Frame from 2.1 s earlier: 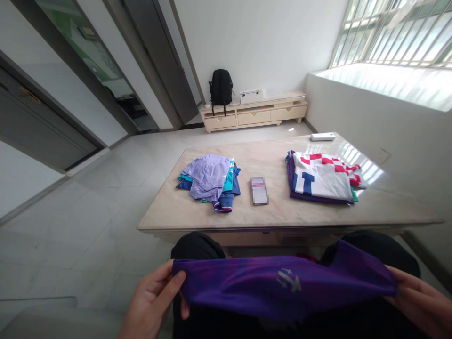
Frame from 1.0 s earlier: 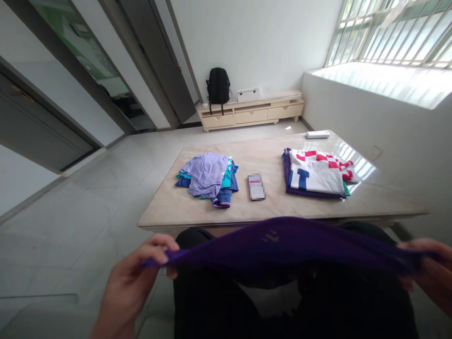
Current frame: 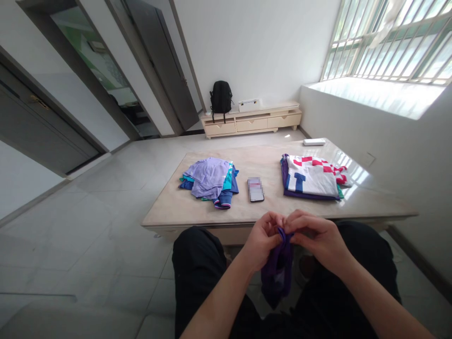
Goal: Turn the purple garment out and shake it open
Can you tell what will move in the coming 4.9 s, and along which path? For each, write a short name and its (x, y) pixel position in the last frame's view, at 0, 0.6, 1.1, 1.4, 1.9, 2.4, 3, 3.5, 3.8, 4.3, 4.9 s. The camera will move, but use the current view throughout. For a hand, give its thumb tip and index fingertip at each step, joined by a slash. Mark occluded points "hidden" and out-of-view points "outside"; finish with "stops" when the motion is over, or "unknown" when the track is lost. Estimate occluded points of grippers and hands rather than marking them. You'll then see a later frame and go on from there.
purple sports shirt: (278, 268) (282, 274) (283, 255) (285, 255) (283, 250) (287, 247) (298, 252) (292, 256) (294, 258) (299, 251) (301, 259)
left hand: (290, 236)/(280, 227) (285, 240)/(280, 232) (276, 244)/(281, 246) (274, 255)/(282, 245) (247, 257)/(257, 244) (255, 265)/(270, 244) (290, 260)/(301, 244) (299, 268)/(299, 255) (278, 282)/(271, 280) (282, 296)/(276, 297) (289, 318)/(282, 310)
right hand: (286, 239)/(287, 236) (291, 243)/(289, 242) (296, 239)/(292, 237) (299, 241)/(295, 239) (313, 223)/(311, 219) (314, 222)/(313, 217) (301, 236)/(297, 232) (299, 240)/(298, 238) (317, 230)/(315, 227) (329, 218)/(331, 213) (325, 218)/(327, 213)

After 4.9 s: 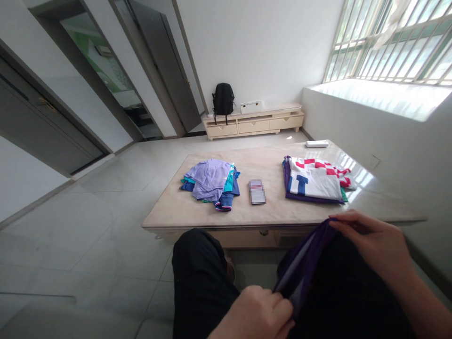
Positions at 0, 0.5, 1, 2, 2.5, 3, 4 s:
left hand: (292, 329)/(284, 320) (255, 277)/(260, 283) (255, 272)/(255, 277) (252, 271)/(250, 280) (249, 266)/(245, 276) (250, 257)/(249, 261) (245, 260)/(250, 262)
right hand: (329, 223)/(331, 217) (346, 233)/(346, 228) (355, 247)/(353, 241) (355, 250)/(354, 245) (353, 249)/(352, 248) (355, 246)/(355, 242) (355, 242)/(353, 236)

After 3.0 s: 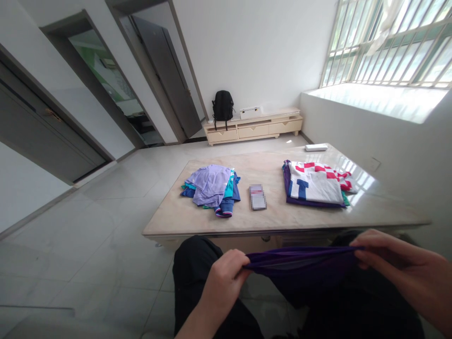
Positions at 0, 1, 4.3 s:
purple sports shirt: (302, 269) (302, 269) outside
left hand: (251, 266)/(250, 269) (246, 269)/(251, 271) outside
right hand: (356, 253)/(356, 249) (356, 249)/(355, 242) outside

